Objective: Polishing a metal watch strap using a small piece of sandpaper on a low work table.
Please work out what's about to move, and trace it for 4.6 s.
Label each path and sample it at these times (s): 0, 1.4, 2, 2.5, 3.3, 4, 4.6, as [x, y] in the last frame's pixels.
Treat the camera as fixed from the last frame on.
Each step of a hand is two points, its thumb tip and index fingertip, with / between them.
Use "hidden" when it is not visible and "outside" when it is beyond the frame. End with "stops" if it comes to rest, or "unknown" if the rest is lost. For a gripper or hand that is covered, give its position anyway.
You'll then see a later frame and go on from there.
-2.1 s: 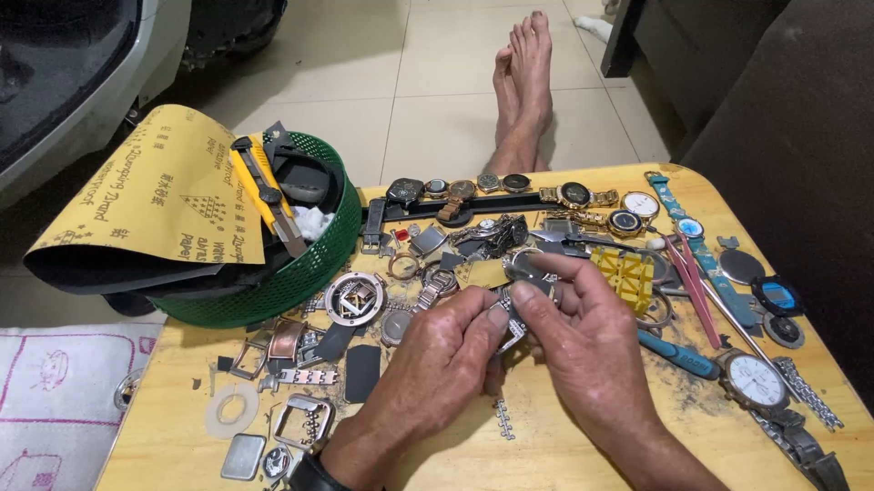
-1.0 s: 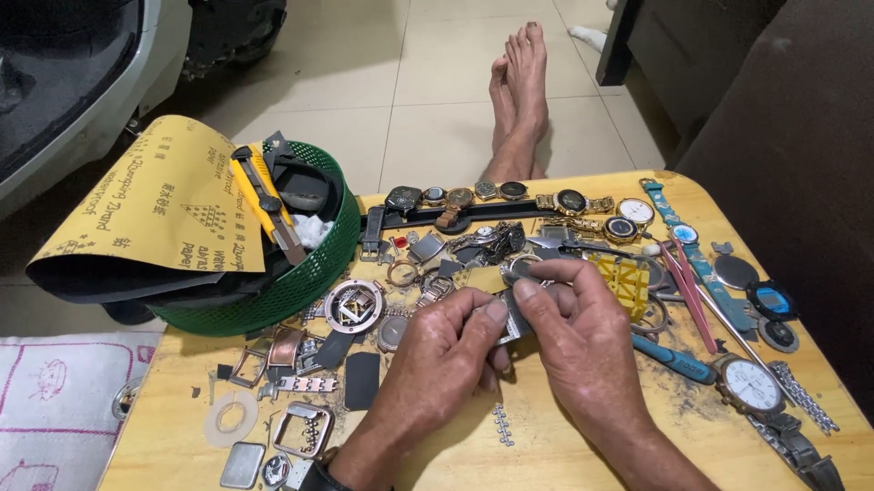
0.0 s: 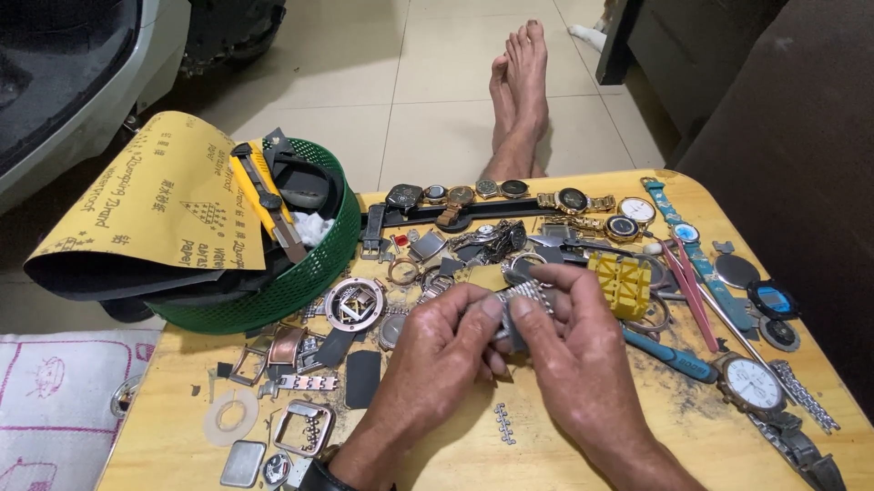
silver metal watch strap with square case: [520, 300] [526, 297] [511, 314] [517, 297] [505, 311] [512, 325] [509, 308]
small dark gray sandpaper piece: [515, 325] [513, 317] [519, 308] [523, 330] [522, 307] [515, 289] [538, 306]
right hand: [525, 311]/[531, 273] [525, 305]/[545, 271] [530, 297]/[547, 269] [533, 314]/[550, 273] [528, 308]/[512, 273] [522, 301]/[524, 273] [530, 320]/[531, 274]

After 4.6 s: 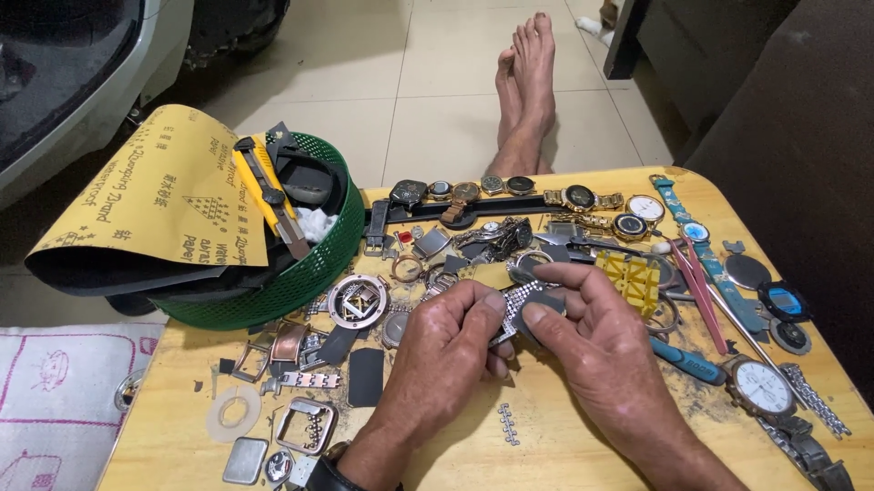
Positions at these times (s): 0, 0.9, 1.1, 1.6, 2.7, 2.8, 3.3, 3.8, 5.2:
silver metal watch strap with square case: [515, 307] [516, 321] [517, 316] [516, 324] [512, 326] [515, 322] [520, 312] [536, 301] [521, 322]
small dark gray sandpaper piece: [544, 306] [533, 315] [538, 311] [524, 302] [520, 310] [526, 317] [543, 305] [536, 315] [536, 307]
left hand: [494, 308]/[513, 327] [505, 307]/[513, 320] [506, 314]/[517, 317] [507, 317]/[524, 325] [502, 317]/[527, 319] [508, 321]/[525, 322] [506, 329]/[520, 328] [507, 336]/[515, 321] [512, 325]/[520, 333]
right hand: [536, 320]/[537, 273] [538, 311]/[523, 282] [543, 304]/[549, 279] [529, 309]/[537, 285] [528, 312]/[531, 286] [533, 319]/[536, 285] [541, 319]/[556, 275] [532, 328]/[549, 272] [538, 316]/[527, 281]

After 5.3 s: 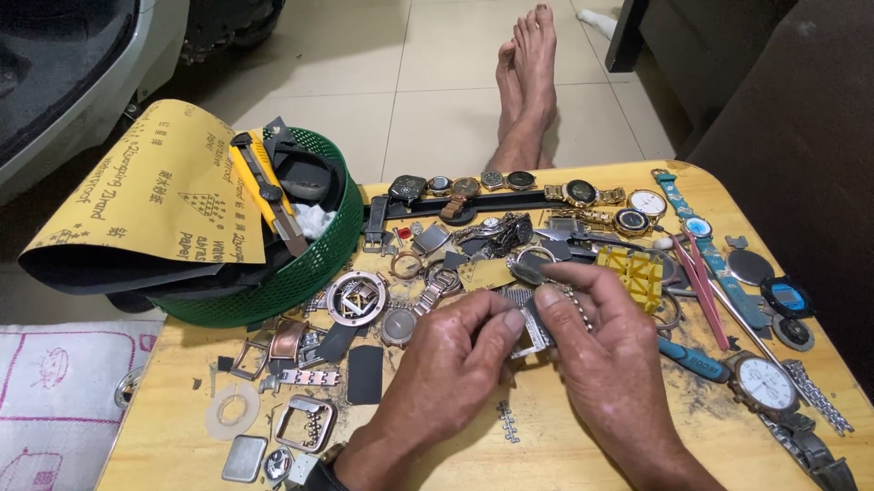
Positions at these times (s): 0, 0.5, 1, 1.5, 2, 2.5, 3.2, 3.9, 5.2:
silver metal watch strap with square case: [526, 319] [526, 317] [528, 320] [524, 311] [536, 291] [526, 310] [526, 311] [538, 297] [537, 297]
left hand: [518, 327]/[525, 340] [516, 321]/[525, 336] [517, 324]/[526, 339] [510, 312]/[515, 332] [503, 306]/[514, 321] [509, 313]/[516, 332] [515, 316]/[518, 337] [510, 311]/[517, 330] [505, 310]/[515, 323]
right hand: [545, 304]/[544, 273] [547, 311]/[566, 268] [544, 300]/[564, 272] [545, 295]/[566, 271] [538, 316]/[563, 263] [536, 297]/[562, 265] [541, 300]/[559, 270] [543, 315]/[568, 267] [536, 319]/[556, 266]

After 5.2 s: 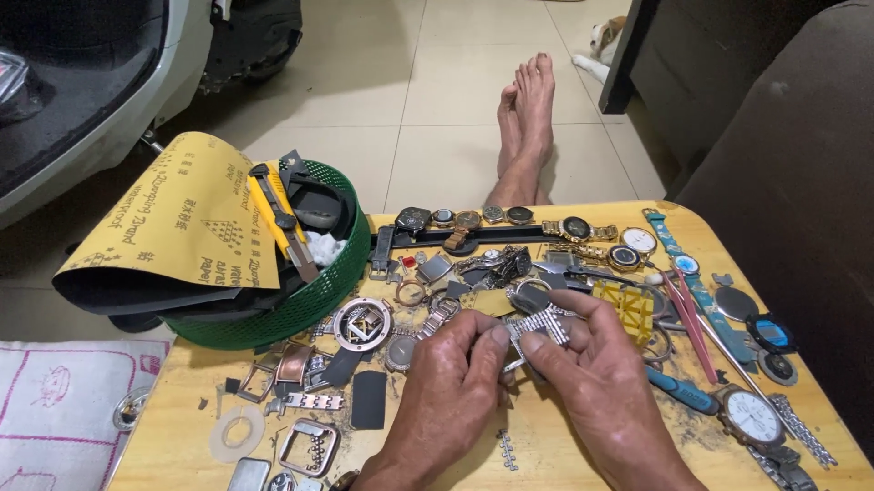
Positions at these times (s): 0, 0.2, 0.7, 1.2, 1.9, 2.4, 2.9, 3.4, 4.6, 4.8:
silver metal watch strap with square case: [533, 326] [528, 334] [524, 336] [522, 347] [528, 343] [522, 336] [529, 346] [530, 333] [526, 324] [522, 330]
small dark gray sandpaper piece: [534, 337] [544, 335] [546, 333] [537, 329] [546, 320] [521, 342] [540, 322] [522, 347] [536, 339] [542, 329]
left hand: [502, 338]/[512, 350] [511, 344]/[517, 358] [502, 340]/[519, 357] [513, 355]/[523, 367] [511, 347]/[518, 365] [512, 346]/[518, 362] [514, 348]/[524, 366] [510, 343]/[528, 351] [506, 338]/[518, 352] [507, 339]/[519, 355]
right hand: [532, 347]/[551, 296] [547, 333]/[560, 303] [551, 328]/[557, 302] [541, 332]/[552, 304] [552, 315]/[557, 303] [527, 343]/[548, 293] [544, 324]/[550, 303] [529, 338]/[535, 300] [538, 338]/[563, 293] [551, 324]/[569, 299]

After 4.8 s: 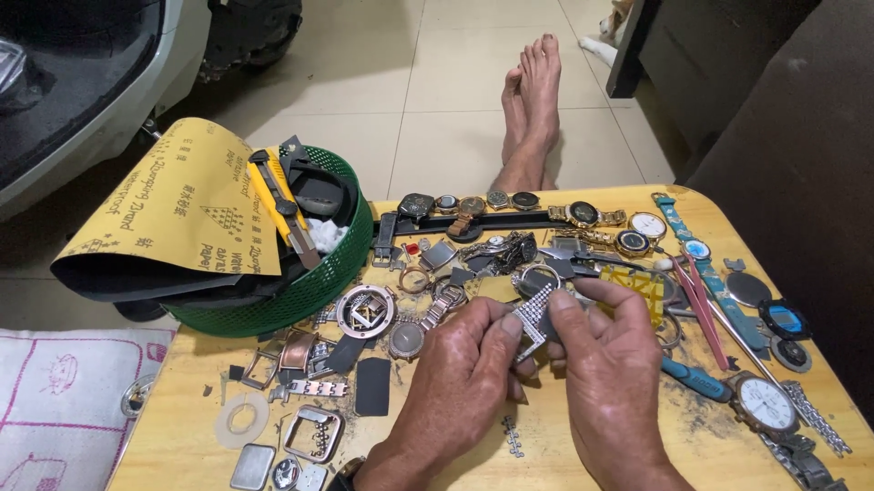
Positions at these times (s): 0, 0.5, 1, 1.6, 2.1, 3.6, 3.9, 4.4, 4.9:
silver metal watch strap with square case: [531, 316] [535, 317] [539, 336] [530, 332] [539, 337] [529, 331] stops
small dark gray sandpaper piece: [552, 315] [535, 327] [546, 298] [533, 318] [539, 297] [536, 301] [530, 307] [534, 299] [530, 307]
right hand: [561, 309]/[580, 285] [539, 318]/[569, 276] [548, 304]/[553, 279] [541, 318]/[552, 271] [545, 299]/[542, 279] [544, 309]/[540, 276] [540, 310]/[543, 275] [545, 304]/[547, 281] [540, 316]/[541, 280]

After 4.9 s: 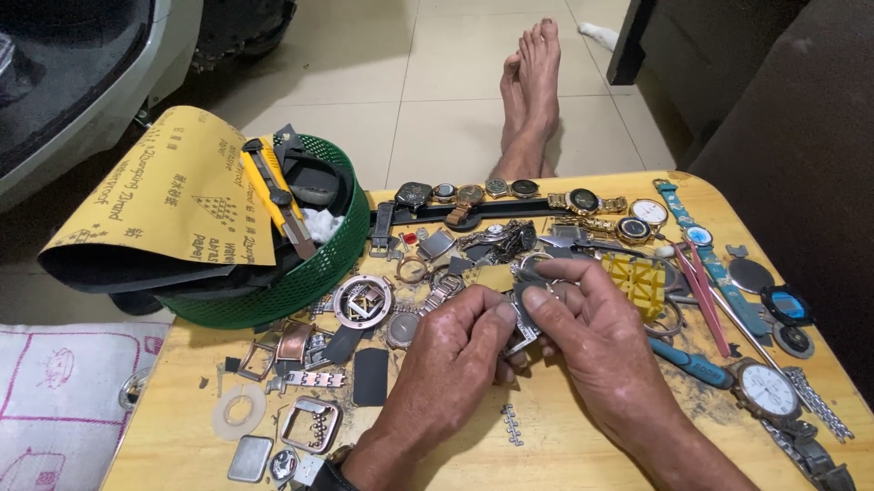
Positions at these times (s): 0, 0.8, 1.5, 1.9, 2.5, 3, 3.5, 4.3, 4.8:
small dark gray sandpaper piece: [527, 296] [525, 293] [529, 298] [525, 316] [524, 318] [535, 302] [522, 310] [524, 301] [538, 288]
right hand: [536, 305]/[538, 269] [532, 299]/[543, 265] [532, 306]/[540, 266] [534, 308]/[517, 283] [532, 311]/[536, 271] [546, 295]/[555, 265] [535, 304]/[546, 262] [528, 306]/[517, 281] [543, 288]/[538, 270]

